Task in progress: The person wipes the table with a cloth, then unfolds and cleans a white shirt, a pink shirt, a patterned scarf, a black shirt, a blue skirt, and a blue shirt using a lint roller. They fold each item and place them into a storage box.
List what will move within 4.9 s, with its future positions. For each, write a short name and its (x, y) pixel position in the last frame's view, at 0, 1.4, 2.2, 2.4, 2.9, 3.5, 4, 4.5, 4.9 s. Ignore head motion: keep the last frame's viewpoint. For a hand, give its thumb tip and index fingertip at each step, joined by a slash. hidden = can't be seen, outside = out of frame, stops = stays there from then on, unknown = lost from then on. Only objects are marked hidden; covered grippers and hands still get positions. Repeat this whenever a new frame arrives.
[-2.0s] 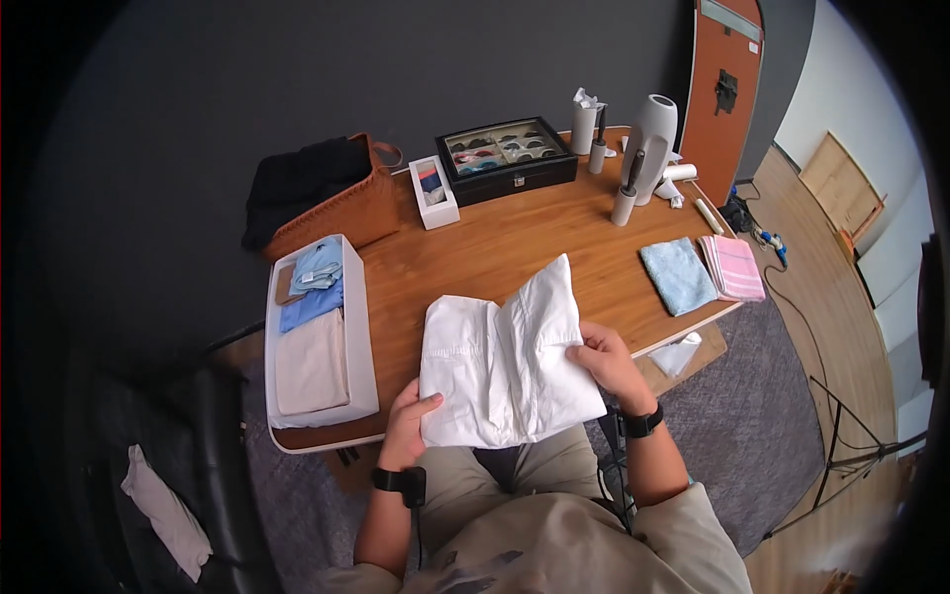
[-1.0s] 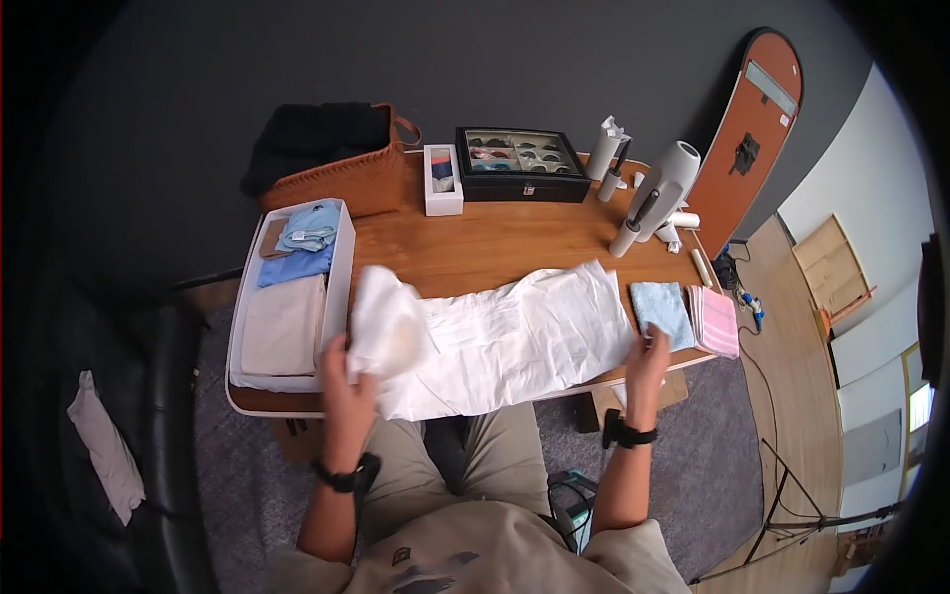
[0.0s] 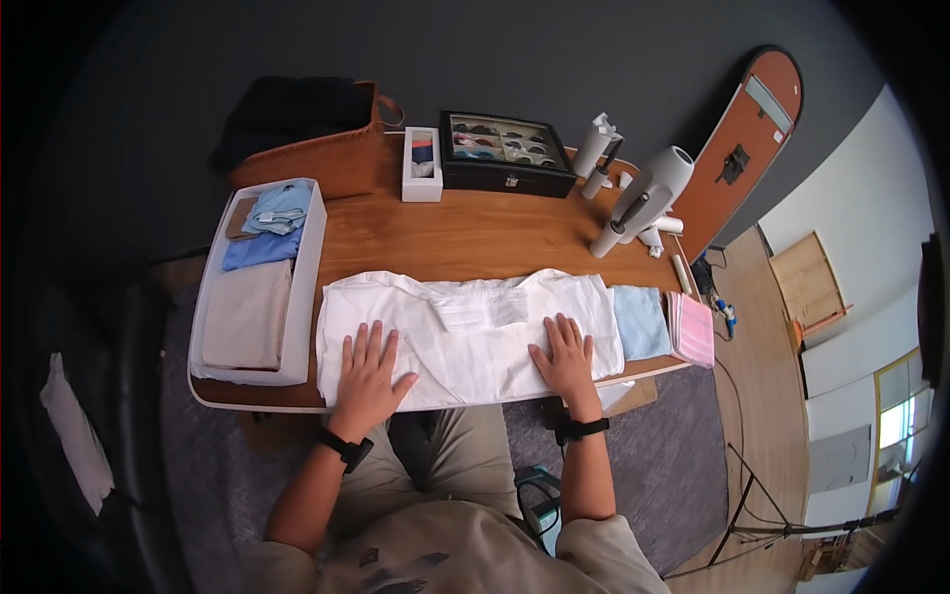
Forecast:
white collared shirt: (468, 339) (439, 337) (461, 371) (459, 369) (467, 361) (467, 349) (467, 331) (464, 336) (471, 332)
left hand: (413, 376)/(393, 333) (341, 394)/(308, 352) (346, 471)/(357, 465) (348, 462)/(361, 454) (399, 361)/(388, 322) (401, 337)/(384, 297) (395, 314)/(382, 280) stops
right hand: (533, 345)/(549, 318) (520, 404)/(508, 389) (511, 444)/(507, 423) (516, 403)/(516, 375) (510, 400)/(510, 371) (525, 344)/(541, 301) (521, 328)/(536, 285) (523, 324)/(539, 286) (623, 231)/(637, 226)

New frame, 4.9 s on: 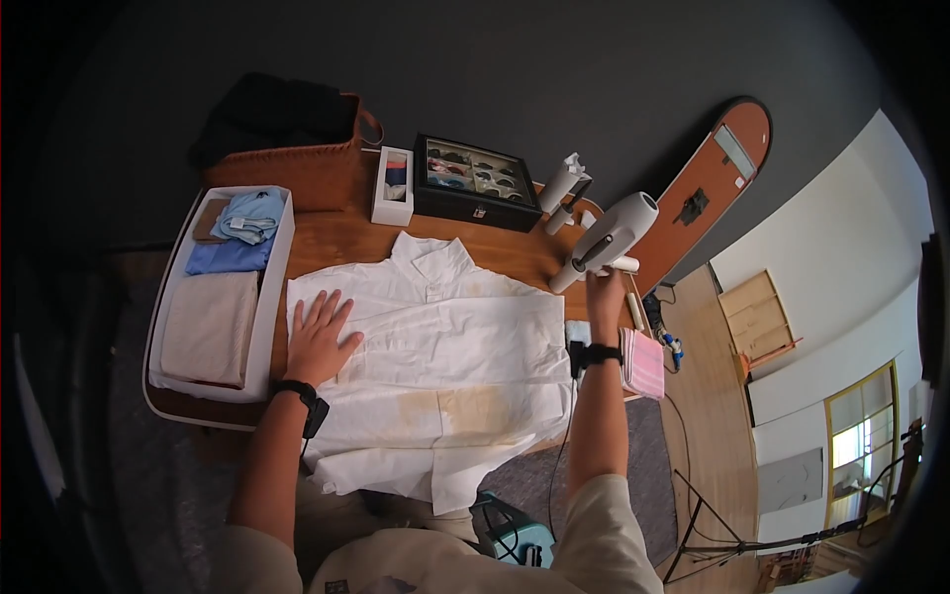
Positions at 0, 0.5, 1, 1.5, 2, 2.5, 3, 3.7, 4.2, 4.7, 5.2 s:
lint roller with gray handle: (572, 270) (571, 271) (560, 298) (366, 353) (355, 358) (435, 352) (504, 360) (581, 371) (397, 347) (466, 338) (557, 344)
left hand: (357, 336)/(347, 302) (356, 336)/(346, 303) (335, 325)/(338, 303) (327, 330)/(328, 301) (330, 330)/(328, 299) (331, 332)/(328, 300) (331, 331)/(331, 305) (331, 332)/(333, 313) (331, 331)/(333, 316) stops
right hand: (585, 270)/(599, 265) (596, 236)/(601, 247) (563, 318)/(569, 305) (376, 423)/(378, 374) (361, 425)/(360, 377) (429, 411)/(437, 370) (490, 409)/(505, 375) (567, 409)/(583, 385) (409, 409)/(409, 367) (463, 388)/(473, 356) (551, 377)/(560, 358)

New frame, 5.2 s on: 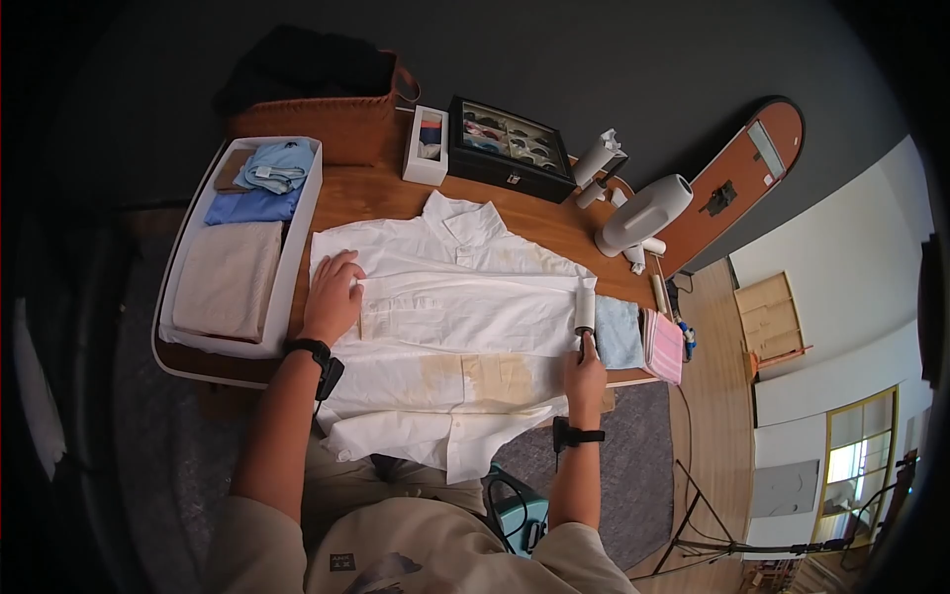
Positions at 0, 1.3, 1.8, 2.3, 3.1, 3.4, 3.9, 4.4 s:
lint roller with gray handle: (585, 318) (561, 294) (531, 300) (406, 344) (578, 340) (606, 341) (432, 306) (390, 298)
right hand: (577, 351)/(587, 332) (556, 331)/(567, 310) (524, 359)/(539, 324) (417, 409)/(417, 368) (569, 380)/(579, 358) (596, 377)/(609, 362) (451, 359)/(464, 339) (410, 344)/(424, 331)

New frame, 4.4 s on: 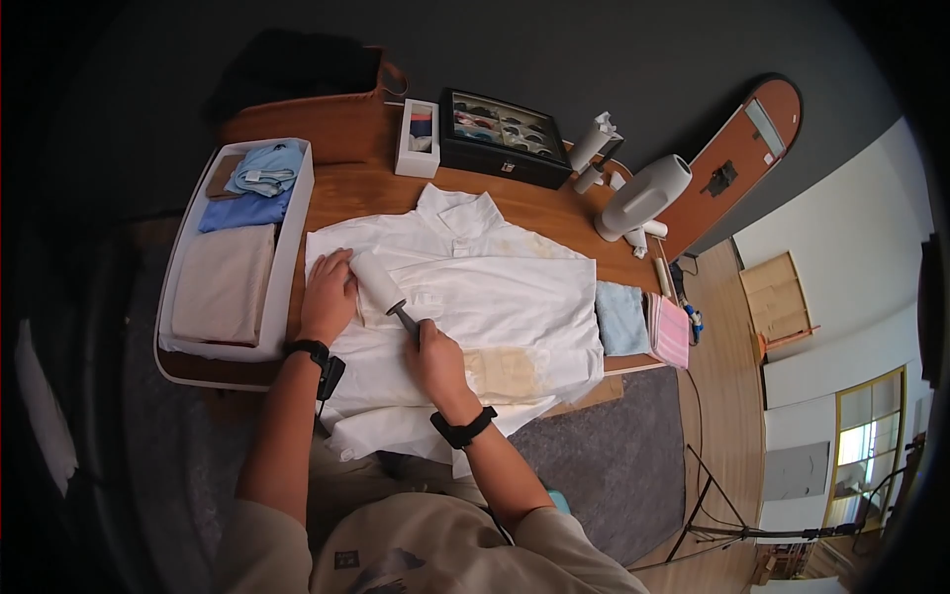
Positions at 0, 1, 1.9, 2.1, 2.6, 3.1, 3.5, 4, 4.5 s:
white collared shirt: (454, 324) (454, 324) (458, 327) (474, 325) (477, 313) stops
lint roller with gray handle: (386, 294) (603, 303) (526, 318) (527, 318) (530, 317) (529, 318) (530, 317) (584, 321) (602, 303)
left hand: (350, 279)/(352, 274) (353, 281)/(354, 276) (366, 283)/(372, 270) (463, 339)/(478, 320) (499, 373)/(514, 351) stops
right hand: (408, 339)/(422, 325) (593, 344)/(603, 334) (524, 365)/(534, 341) (523, 366)/(535, 340) (521, 369)/(535, 340) (522, 369)/(534, 341) (524, 368)/(535, 343) (574, 362)/(584, 342) (586, 349)/(603, 325)

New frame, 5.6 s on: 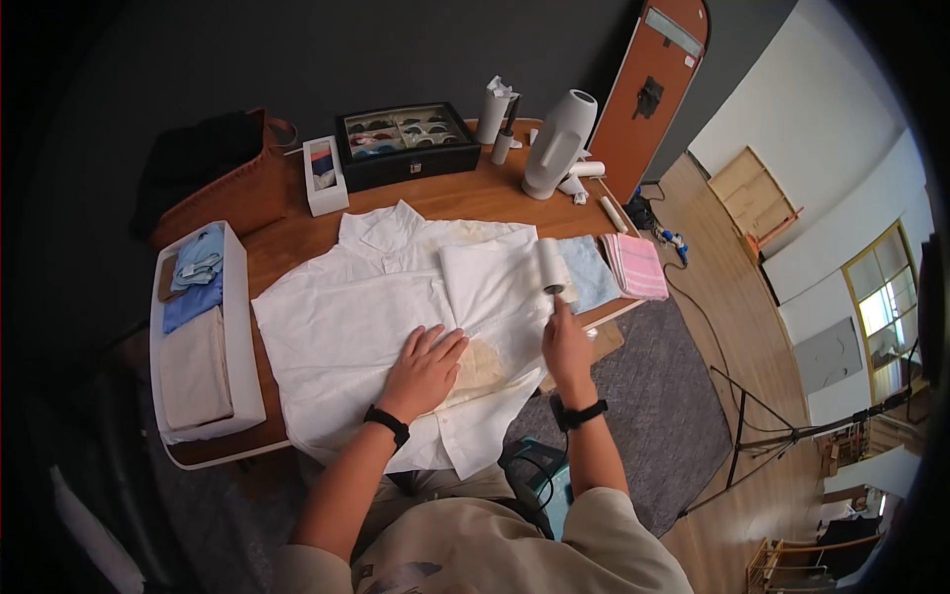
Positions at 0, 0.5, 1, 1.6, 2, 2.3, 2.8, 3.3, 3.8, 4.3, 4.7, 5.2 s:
lint roller with gray handle: (552, 275) (519, 316) (575, 290) (439, 286) (596, 246) (581, 266) (550, 278) (570, 275) (606, 274) (543, 256) (595, 266) (541, 306)
left hand: (456, 367)/(463, 341) (457, 365)/(463, 340) (456, 365)/(462, 340) (442, 369)/(444, 360) (441, 369)/(445, 361) (441, 368)/(448, 353) (441, 367)/(446, 344) stops
right hand: (548, 322)/(556, 295) (528, 364)/(531, 339) (567, 336)/(579, 324) (460, 320)/(472, 319) (591, 280)/(599, 285) (581, 305)/(589, 297) (556, 318)/(560, 294) (568, 308)/(577, 294) (600, 300)/(604, 298) (550, 286)/(556, 278) (585, 290)/(588, 290) (547, 351)/(556, 330)

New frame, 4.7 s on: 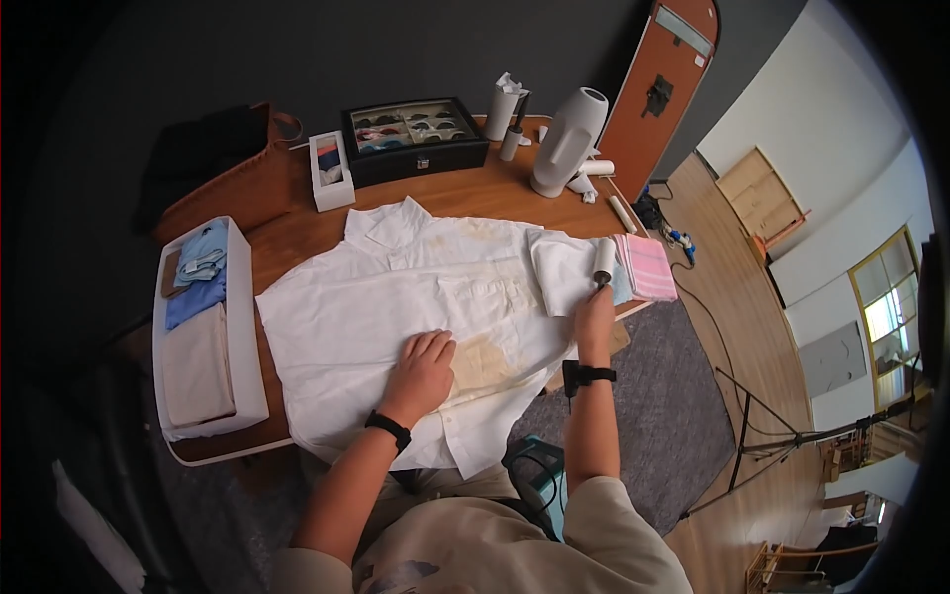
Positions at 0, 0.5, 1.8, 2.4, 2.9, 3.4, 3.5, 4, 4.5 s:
white collared shirt: (423, 318) (421, 319) (409, 330) (409, 329) (408, 331) (408, 333) (408, 333) (409, 330) (414, 338)
lint roller with gray handle: (604, 266) (549, 306) (298, 329) (310, 309) (437, 273) (526, 274) (501, 270) (312, 396) (453, 315)
left hand: (445, 366)/(452, 344) (446, 367)/(452, 344) (300, 372)/(280, 348) (302, 369)/(277, 347) unknown
right hand: (593, 290)/(596, 290) (554, 351)/(564, 331) (330, 392)/(317, 350) (332, 367)/(326, 331) (435, 329)/(443, 293) (507, 317)/(525, 289) (483, 328)/(497, 297) (346, 453)/(335, 412) (461, 371)/(467, 334)

